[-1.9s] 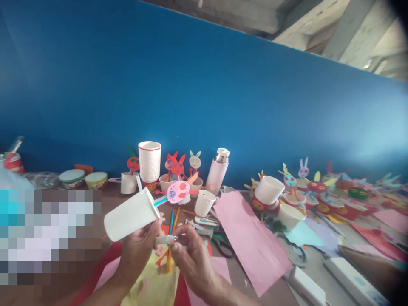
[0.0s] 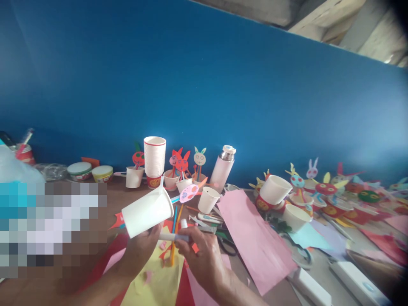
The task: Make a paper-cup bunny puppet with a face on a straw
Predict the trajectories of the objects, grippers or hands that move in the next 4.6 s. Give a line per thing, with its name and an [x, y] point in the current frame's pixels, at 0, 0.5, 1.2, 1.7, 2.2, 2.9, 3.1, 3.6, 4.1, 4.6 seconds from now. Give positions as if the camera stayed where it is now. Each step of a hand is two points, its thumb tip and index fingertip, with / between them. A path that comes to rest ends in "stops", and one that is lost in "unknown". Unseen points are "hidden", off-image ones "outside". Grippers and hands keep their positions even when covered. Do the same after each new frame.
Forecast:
white paper-cup puppet with pink bunny face: [147, 212] [148, 209] [141, 200] [143, 206] [146, 207] [145, 210] [147, 211] [151, 214] stops
white and lavender marker: [173, 237] [174, 240] [176, 240] [177, 245] [182, 236] [198, 264] [199, 267] stops
left hand: [161, 222]/[161, 231] [166, 217]/[166, 224] [165, 213]/[163, 222] [166, 216]/[163, 231] [168, 217]/[167, 234] [171, 217]/[172, 216] [174, 219]/[177, 219] [180, 224]/[182, 224] stops
right hand: [178, 240]/[177, 237] [176, 243]/[174, 241] [180, 243]/[174, 243] [176, 246]/[172, 247] [188, 233]/[185, 237] [200, 230]/[200, 229] [194, 224]/[188, 224] [177, 227]/[175, 232] stops

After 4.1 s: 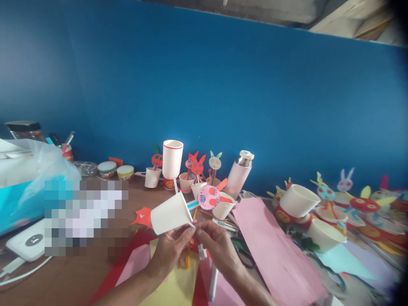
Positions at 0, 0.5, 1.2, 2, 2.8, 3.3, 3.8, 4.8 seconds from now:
white paper-cup puppet with pink bunny face: [171, 214] [170, 215] [161, 211] [151, 197] [124, 183] [114, 178] [131, 185] [143, 192]
left hand: [197, 229]/[198, 224] [196, 228]/[197, 225] [188, 220]/[189, 222] [177, 206]/[176, 204] [161, 188]/[159, 186] [154, 183]/[154, 182] [163, 189]/[162, 187] [171, 200]/[169, 200]
right hand: [195, 230]/[193, 234] [195, 229]/[193, 234] [211, 215]/[208, 220] [214, 227]/[210, 233] [220, 222]/[216, 226] [212, 228]/[206, 232] [226, 221]/[224, 228] [227, 231]/[222, 237]

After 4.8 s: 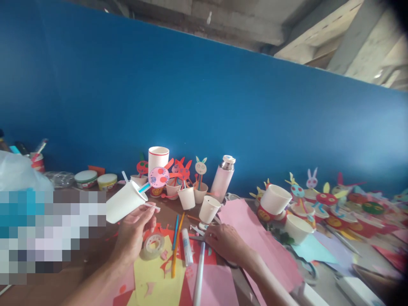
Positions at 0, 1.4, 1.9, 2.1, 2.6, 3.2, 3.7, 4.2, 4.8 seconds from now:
white paper-cup puppet with pink bunny face: [126, 201] [109, 194] [94, 189] [98, 190] [116, 195] [127, 200] [131, 203] [133, 204] [145, 211]
left hand: [156, 207]/[154, 207] [144, 197]/[143, 196] [135, 191]/[134, 191] [138, 194]/[136, 192] [148, 200]/[147, 199] [155, 205]/[154, 206] [160, 210]/[158, 210] [162, 211]/[160, 211] [172, 222]/[172, 224]
right hand: [213, 234]/[209, 241] [190, 245]/[188, 253] [198, 257]/[192, 262] [207, 266]/[193, 271] [198, 265]/[203, 272] [196, 272]/[192, 272] [195, 269]/[192, 275] [197, 267]/[191, 274] [185, 224]/[180, 227]

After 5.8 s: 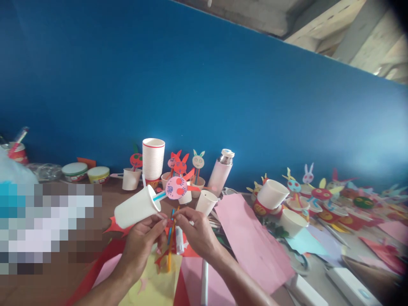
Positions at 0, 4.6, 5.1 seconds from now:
white paper-cup puppet with pink bunny face: [137, 207] [180, 195] [179, 195]
left hand: [167, 219]/[167, 222] [128, 207]/[136, 192] unknown
right hand: [178, 217]/[171, 223] [208, 200]/[209, 207] [208, 200]/[209, 207]

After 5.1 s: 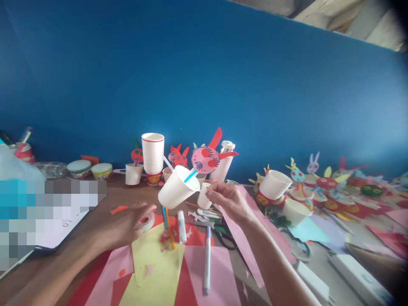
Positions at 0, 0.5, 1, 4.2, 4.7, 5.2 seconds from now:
white and lavender marker: [207, 259] [207, 259] [207, 259] [176, 234] stops
bunch of blue and orange straws: [168, 226] [171, 235] [158, 229] [160, 214] stops

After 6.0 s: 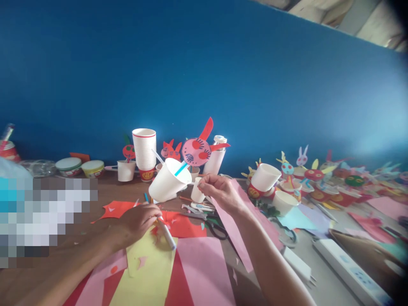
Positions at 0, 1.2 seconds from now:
white and lavender marker: [166, 232] [147, 253]

